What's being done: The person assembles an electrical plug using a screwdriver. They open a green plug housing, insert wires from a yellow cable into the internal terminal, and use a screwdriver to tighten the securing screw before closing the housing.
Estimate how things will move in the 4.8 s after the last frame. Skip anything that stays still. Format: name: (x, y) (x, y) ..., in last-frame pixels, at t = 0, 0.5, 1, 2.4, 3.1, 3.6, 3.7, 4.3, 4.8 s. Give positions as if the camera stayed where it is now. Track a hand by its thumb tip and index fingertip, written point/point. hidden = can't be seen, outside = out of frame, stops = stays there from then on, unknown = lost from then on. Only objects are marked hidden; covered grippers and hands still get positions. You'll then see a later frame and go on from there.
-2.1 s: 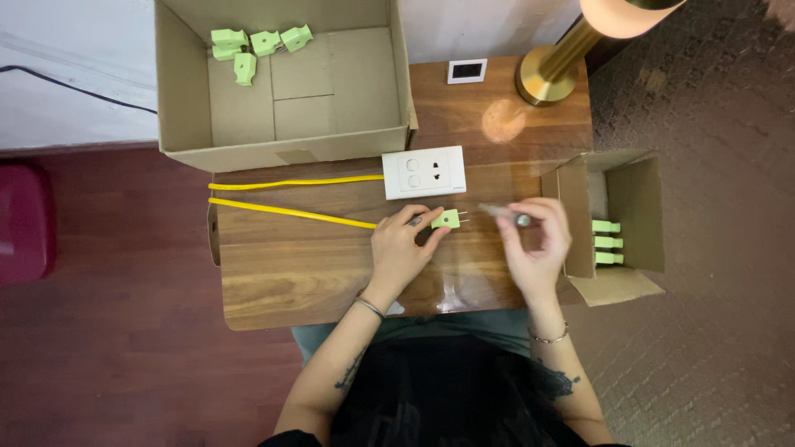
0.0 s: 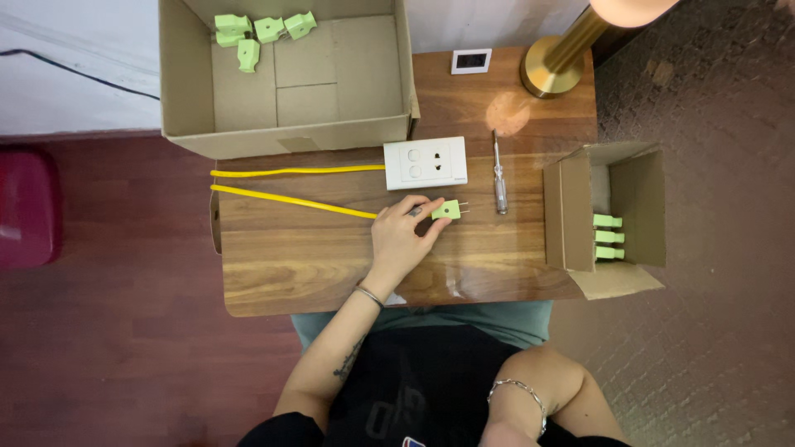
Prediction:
green plug cover: (447, 210) (448, 211) (446, 210) (445, 223) (444, 221) (443, 222) (443, 222) (464, 202) (462, 200)
left hand: (447, 221)/(443, 204) (449, 222)/(444, 204) (446, 223)/(443, 203) (440, 238)/(440, 215) (422, 228)/(423, 226) stops

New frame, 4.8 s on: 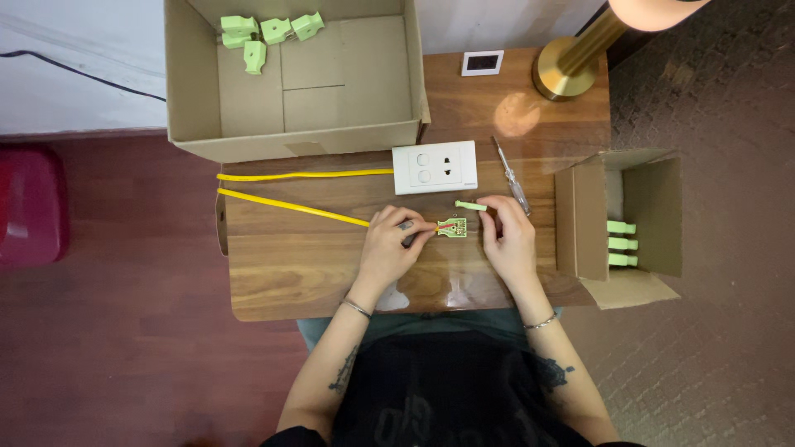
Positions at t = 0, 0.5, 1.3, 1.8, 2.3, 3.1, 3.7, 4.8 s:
right hand: (483, 213)/(477, 202) (481, 215)/(469, 204) (481, 213)/(471, 204) (488, 213)/(486, 206) (480, 219)/(478, 214) (475, 223)/(474, 223) (487, 220)/(488, 220) (476, 233)/(475, 231)

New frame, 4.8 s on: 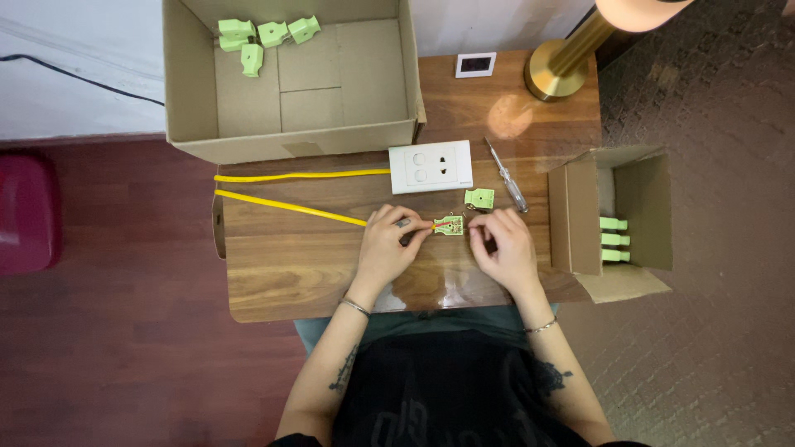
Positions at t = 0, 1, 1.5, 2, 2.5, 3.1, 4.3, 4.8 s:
metal plug prong: (468, 228) (466, 229) (474, 215) hidden hidden hidden (478, 214) (478, 214)
left hand: (428, 231)/(430, 229) (428, 231)/(430, 228) (428, 232)/(430, 228) (420, 234)/(429, 230) (417, 221)/(424, 221) (420, 214)/(431, 208) (452, 236)/(452, 218) (451, 235)/(450, 216)

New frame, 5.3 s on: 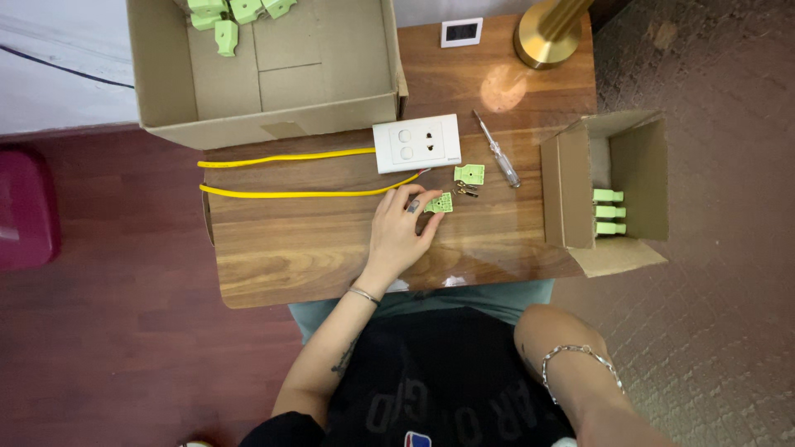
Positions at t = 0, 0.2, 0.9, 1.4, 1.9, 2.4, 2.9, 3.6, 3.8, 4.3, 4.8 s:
metal plug prong: (468, 191) (468, 191) (465, 192) (463, 193) (454, 205) stops
right hand: (777, 406)/(784, 408) (691, 336)/(701, 342) (474, 199)/(473, 196) (472, 200)/(473, 197) (456, 205)/(456, 205) (454, 208)/(455, 207) (453, 207)/(455, 207) (469, 194)/(461, 190) (467, 195)/(460, 191) (466, 198)/(460, 192) (473, 195)/(471, 192)

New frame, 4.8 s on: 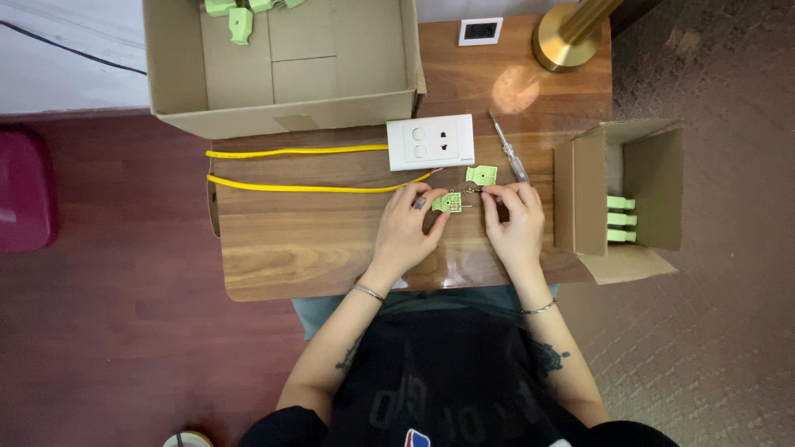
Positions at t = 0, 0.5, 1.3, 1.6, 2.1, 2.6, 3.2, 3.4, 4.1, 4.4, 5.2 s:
green plug cover: (482, 175) (482, 175) (482, 175) (482, 175) (482, 175) (481, 174) (480, 185) (479, 187) (485, 183) (484, 184) (448, 203)
right hand: (486, 195)/(485, 192) (485, 196)/(485, 196) (470, 200)/(471, 200) (469, 199)/(470, 199) (460, 208)/(459, 201) (485, 189)/(481, 175) (484, 189)/(480, 181) (491, 186)/(485, 177) (478, 196)/(495, 174) (480, 196)/(493, 176) (451, 214)/(454, 194)

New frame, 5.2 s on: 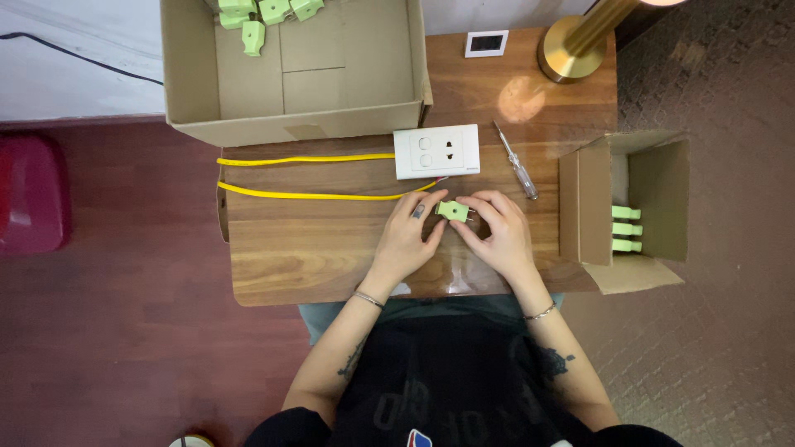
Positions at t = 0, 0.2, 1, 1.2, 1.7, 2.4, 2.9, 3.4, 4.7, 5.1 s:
left hand: (441, 223)/(446, 194) (441, 223)/(447, 195) (443, 220)/(440, 210) (446, 222)/(442, 211) (440, 226)/(439, 224) (453, 227)/(457, 204) (423, 224)/(429, 214) (426, 219)/(426, 214) (420, 213)/(424, 211) (415, 234)/(417, 225)

